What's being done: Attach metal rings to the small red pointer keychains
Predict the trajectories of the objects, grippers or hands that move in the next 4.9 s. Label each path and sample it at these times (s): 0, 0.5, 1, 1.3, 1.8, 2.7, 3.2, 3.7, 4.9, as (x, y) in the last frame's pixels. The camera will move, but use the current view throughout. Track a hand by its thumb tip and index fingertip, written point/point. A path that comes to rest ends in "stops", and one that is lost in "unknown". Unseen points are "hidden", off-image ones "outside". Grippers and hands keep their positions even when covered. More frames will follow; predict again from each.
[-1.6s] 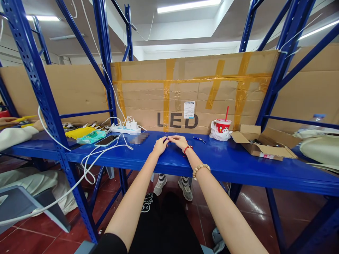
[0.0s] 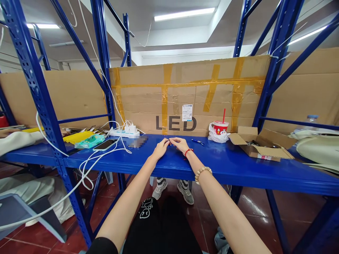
right hand: (169, 140)/(169, 140) (168, 141)/(170, 142) (168, 141)/(170, 143) (169, 139)/(170, 141) (169, 139)/(170, 140) (177, 133)/(183, 140) (174, 135)/(182, 142) stops

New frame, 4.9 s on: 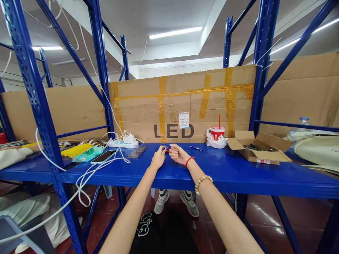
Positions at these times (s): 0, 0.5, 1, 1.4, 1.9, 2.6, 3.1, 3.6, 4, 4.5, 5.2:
right hand: (169, 145)/(177, 151) (169, 144)/(178, 152) (173, 142)/(181, 150) (171, 146)/(180, 151) (169, 151)/(179, 153) (167, 151)/(177, 154) (165, 149)/(174, 154) (164, 151)/(163, 153) (163, 154)/(161, 155) (164, 151)/(163, 152) (168, 146)/(167, 149)

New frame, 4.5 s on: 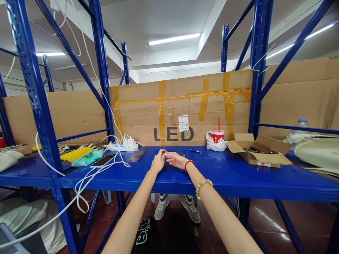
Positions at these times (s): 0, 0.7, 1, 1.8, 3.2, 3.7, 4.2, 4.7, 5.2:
left hand: (164, 154)/(166, 152) (164, 153)/(166, 152) (165, 154)/(167, 153) (167, 154)/(168, 153) (167, 156)/(169, 155) (168, 156)/(171, 157) (167, 156)/(170, 154) stops
right hand: (164, 155)/(163, 155) (168, 150)/(166, 152) (169, 148)/(169, 151) (168, 151)/(168, 151) (168, 155)/(167, 153) (168, 156)/(168, 156) (167, 153)/(167, 156) stops

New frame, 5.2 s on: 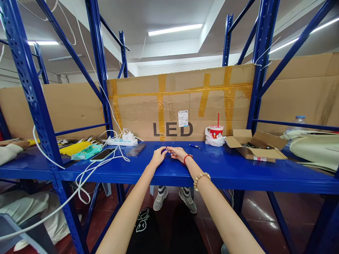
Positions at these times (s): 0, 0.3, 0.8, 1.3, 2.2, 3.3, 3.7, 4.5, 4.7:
left hand: (167, 150)/(168, 149) (167, 150)/(168, 150) (166, 148)/(168, 150) (168, 150)/(170, 151) (166, 149)/(169, 149) (170, 156)/(173, 157) (165, 152)/(166, 156) stops
right hand: (167, 147)/(167, 149) (167, 147)/(167, 149) (168, 146)/(167, 147) (166, 148)/(167, 148) (167, 145)/(167, 149) (171, 154)/(171, 154) (166, 149)/(166, 150) (166, 148)/(167, 151) (166, 151)/(170, 154)

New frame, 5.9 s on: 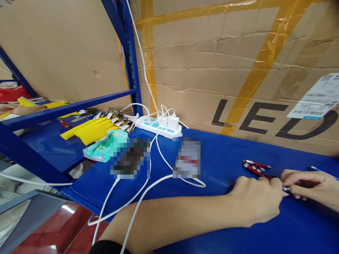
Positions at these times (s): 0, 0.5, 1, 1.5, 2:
small pointer keychain: (285, 189) (287, 188) (282, 184) (281, 184) (279, 183)
left hand: (279, 195)/(271, 188) (277, 197)/(271, 187) (278, 193)/(269, 185) (280, 189)/(270, 187) (279, 188)/(274, 184)
right hand: (283, 185)/(283, 190) (282, 181)/(284, 189) (278, 186)/(281, 191) (290, 190)/(280, 191) (296, 188)/(284, 187)

